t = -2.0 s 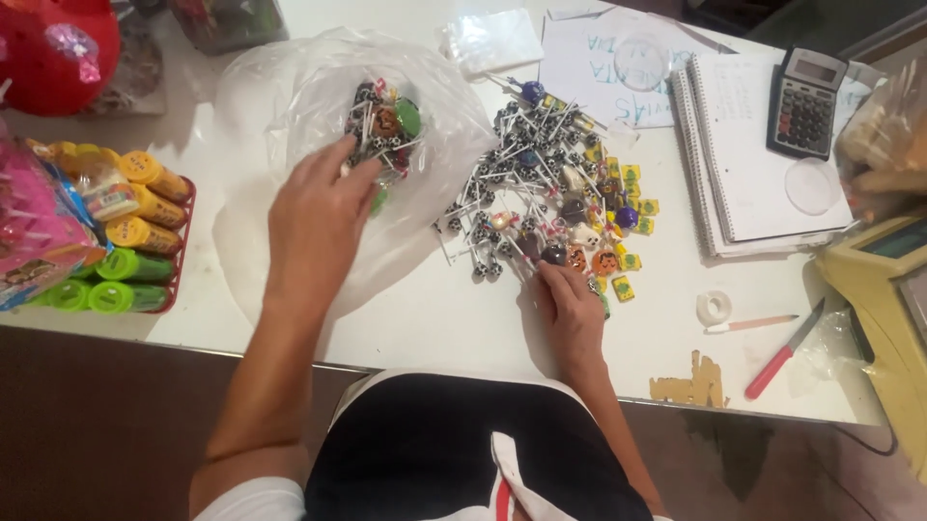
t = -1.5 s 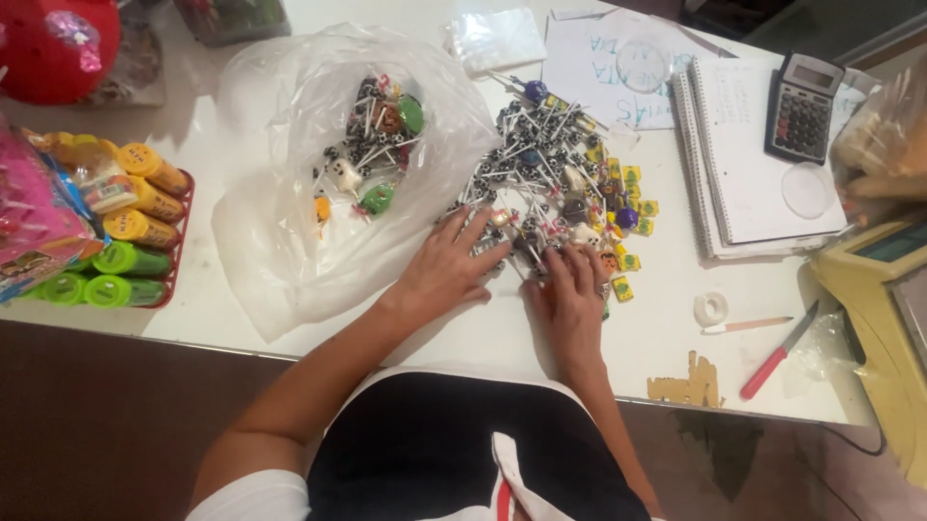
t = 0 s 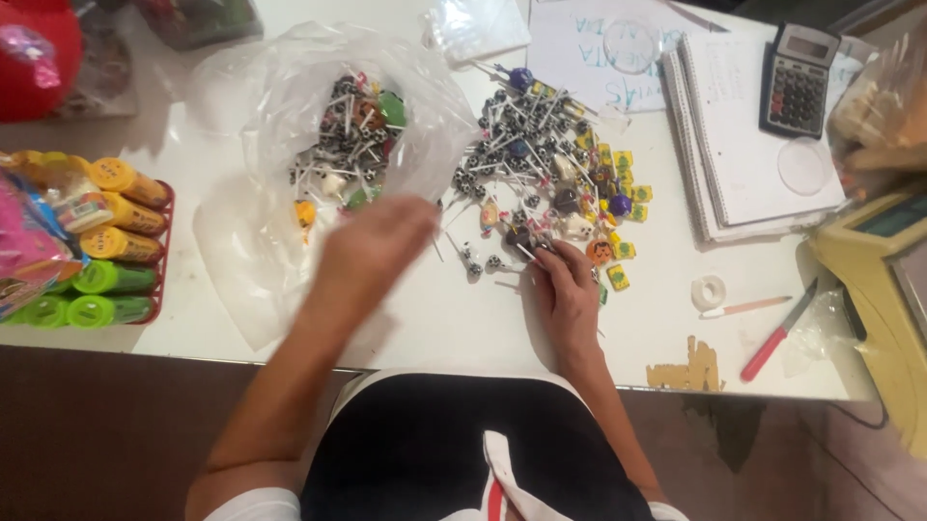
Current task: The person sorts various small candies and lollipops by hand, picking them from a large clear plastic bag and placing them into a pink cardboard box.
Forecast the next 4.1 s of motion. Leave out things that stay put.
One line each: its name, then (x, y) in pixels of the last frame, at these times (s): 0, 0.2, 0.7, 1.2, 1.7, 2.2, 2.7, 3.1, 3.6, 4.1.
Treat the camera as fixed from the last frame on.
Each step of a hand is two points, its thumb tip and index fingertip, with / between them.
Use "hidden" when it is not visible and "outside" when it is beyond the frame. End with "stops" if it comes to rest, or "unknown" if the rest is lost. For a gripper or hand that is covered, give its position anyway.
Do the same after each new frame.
orange pumpkin lollipop: hidden hidden hidden hidden hidden hidden (528, 269) (525, 270) (486, 274) (382, 189)
soccer ball lollipop: hidden hidden hidden hidden (434, 264) (443, 258) (455, 250) hidden hidden hidden
left hand: (416, 224)/(424, 204) (468, 293)/(485, 233) (474, 266)/(461, 240) (482, 248)/(476, 236) (353, 177)/(343, 131) (448, 280)/(440, 267) (443, 257)/(455, 246) (362, 158)/(342, 130) (486, 292)/(495, 261) (377, 202)/(382, 185)
right hand: (538, 267)/(539, 253) (540, 265)/(542, 251) (530, 270)/(543, 251) (531, 270)/(544, 250) (522, 275)/(542, 250) (543, 270)/(540, 258) (566, 278)/(577, 276) (578, 276)/(582, 267) (554, 269)/(557, 262) (509, 272)/(517, 258)

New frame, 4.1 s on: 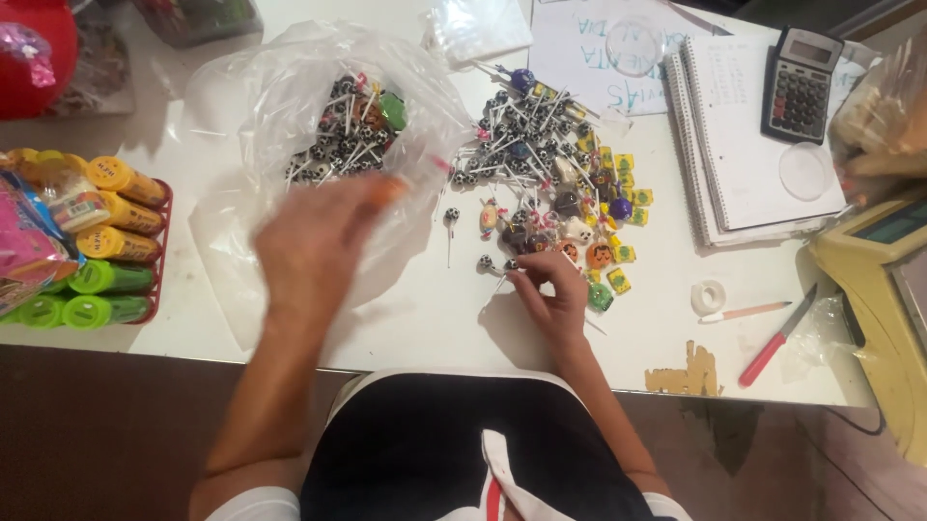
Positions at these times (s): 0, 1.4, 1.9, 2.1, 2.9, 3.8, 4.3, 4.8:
clear plastic bag: (322, 171) (341, 159) (320, 107) (302, 140) (313, 145) stops
purple round lollipop: (521, 80) (521, 80) (521, 80) (521, 80) (521, 80) (521, 80) (521, 80) (536, 64)
left hand: (380, 203)/(386, 187) (243, 142)/(265, 149) (170, 110)/(161, 56) (189, 125)/(177, 99) (524, 245)/(524, 183) (511, 240)/(505, 181) (516, 249)/(513, 185) (502, 261)/(507, 196)
right hand: (512, 274)/(520, 260) (422, 223)/(421, 226) (481, 132)/(473, 148) (456, 200)/(424, 162) (511, 196)/(526, 148) (518, 195)/(536, 180) (546, 112)/(545, 79) (529, 78)/(543, 66)

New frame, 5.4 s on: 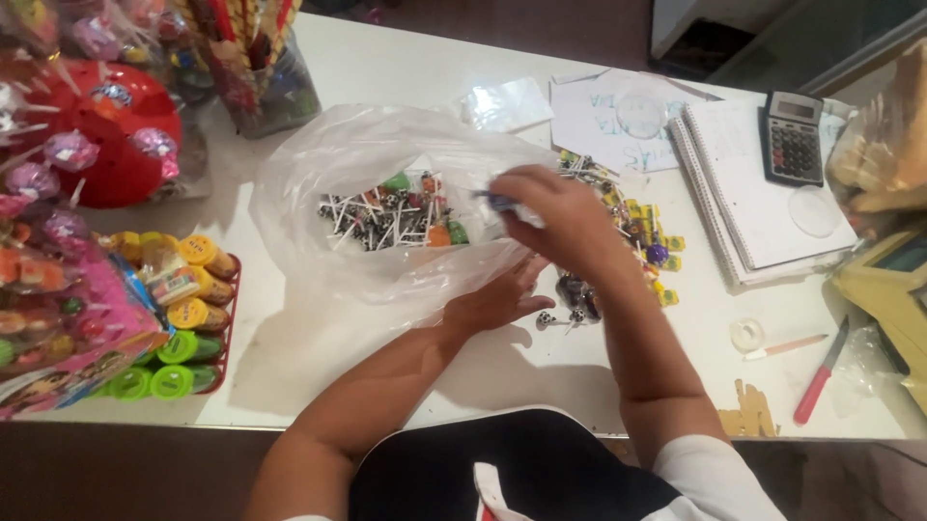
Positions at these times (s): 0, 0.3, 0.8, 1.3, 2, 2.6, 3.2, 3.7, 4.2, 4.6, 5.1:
purple round lollipop: (501, 201) (418, 240) stops
left hand: (559, 306)/(558, 260) (552, 280)/(527, 230) (560, 282)/(539, 217) (553, 287)/(539, 234) (555, 289)/(546, 226) (558, 288)/(548, 231) (544, 292)/(535, 241) (547, 280)/(528, 217) (544, 285)/(530, 219) (546, 284)/(536, 221) (540, 279)/(524, 211)
right hand: (505, 211)/(487, 186) (553, 178)/(549, 142) (581, 176)/(563, 150) (639, 144)/(631, 142) (593, 207)/(590, 186) (593, 210)/(586, 200) (498, 197)/(498, 169) (554, 215)/(546, 196) (632, 158)/(629, 152) (541, 164)/(535, 145) (533, 222)/(535, 201)

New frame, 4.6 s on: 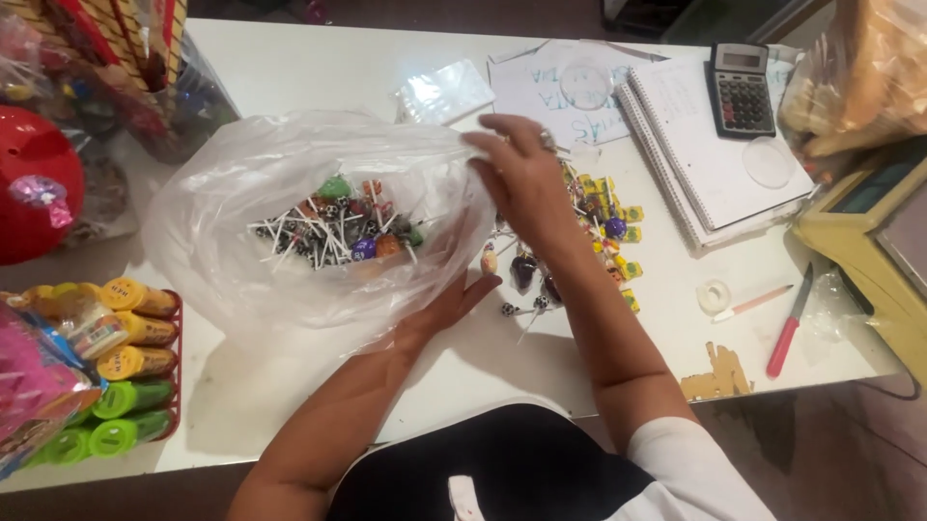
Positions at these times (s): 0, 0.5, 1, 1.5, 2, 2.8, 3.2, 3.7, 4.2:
dark blue lollipop: (501, 199) (497, 197) (520, 178) (404, 212) (430, 238) stops
soccer ball lollipop: hidden hidden hidden hidden hidden (554, 126) (449, 181) (432, 191) (432, 191)
left hand: (503, 276)/(483, 214) (492, 274)/(467, 206) (494, 277)/(470, 211) (494, 283)/(484, 227) (492, 282)/(474, 252) (500, 281)/(495, 238) (498, 280)/(494, 246) (496, 272)/(492, 236) (500, 280)/(508, 250)
right hand: (475, 156)/(464, 137) (483, 214)/(483, 192) (514, 195)/(507, 180) (424, 219)/(406, 198) (539, 168)/(535, 165) (550, 137)/(548, 109) (463, 189)/(450, 162) (501, 193)/(498, 186) (484, 206)/(489, 195)

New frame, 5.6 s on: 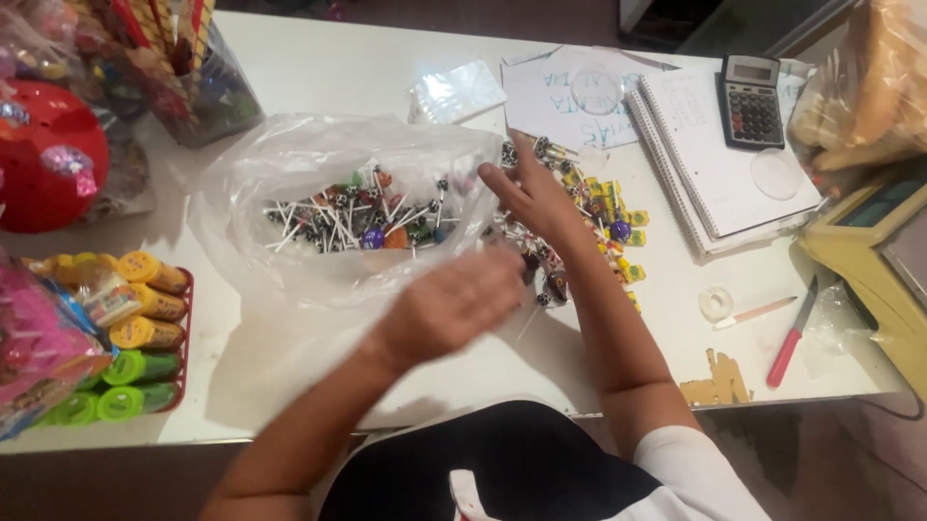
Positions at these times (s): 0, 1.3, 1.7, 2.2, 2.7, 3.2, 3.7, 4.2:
clear plastic bag: (348, 214) (331, 171) (308, 169) (302, 162) (322, 168) (324, 182) stops
dark brown lollipop: hidden hidden hidden hidden hidden (581, 233) (605, 206) (599, 210)
left hand: (526, 308)/(531, 290) (213, 145)/(197, 87) (180, 152)/(152, 81) (199, 138)/(156, 124) (381, 243)/(379, 203) (484, 266)/(484, 266) (514, 255)/(534, 243) (397, 194)/(375, 181)
right hand: (475, 173)/(504, 137) (410, 204)/(400, 119) (405, 232)/(365, 186) (389, 204)/(383, 204) (510, 184)/(492, 177) (598, 234)/(592, 224) (621, 231)/(614, 226) (613, 233)/(614, 230)

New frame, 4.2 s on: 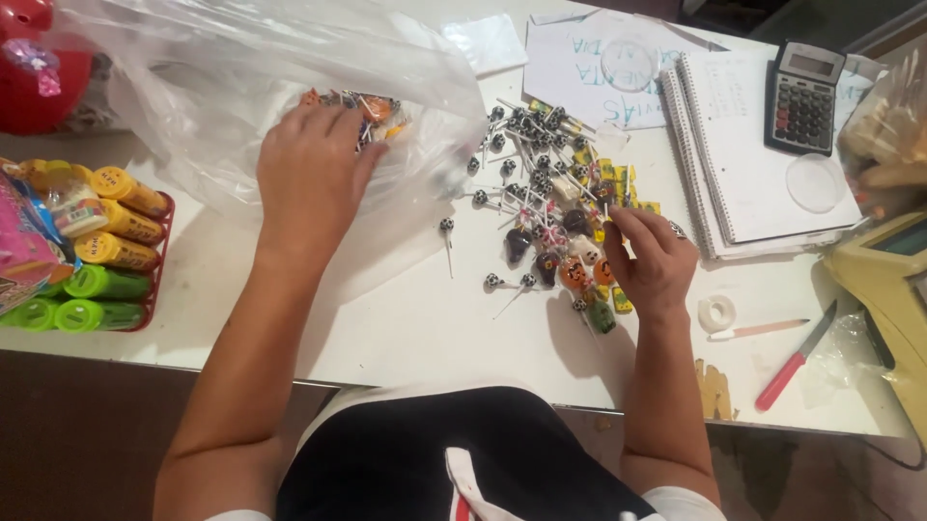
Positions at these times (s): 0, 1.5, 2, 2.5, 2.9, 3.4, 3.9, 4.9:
clear plastic bag: (297, 123) (332, 120) (350, 122) (334, 122) (341, 119) (340, 108) stops
left hand: (382, 144)/(358, 127) (333, 77)/(335, 80) (324, 60)/(325, 60) (337, 84)/(343, 103) (361, 172)/(343, 173) (322, 132)/(310, 90) (466, 196)/(475, 190) (535, 210)/(549, 185)
right hand: (612, 220)/(611, 216) (349, 158)/(334, 115) (386, 174)/(357, 120) (385, 149)/(339, 113) (404, 114)/(389, 58) (399, 84)/(389, 75) (575, 206)/(566, 187) (632, 207)/(628, 202)

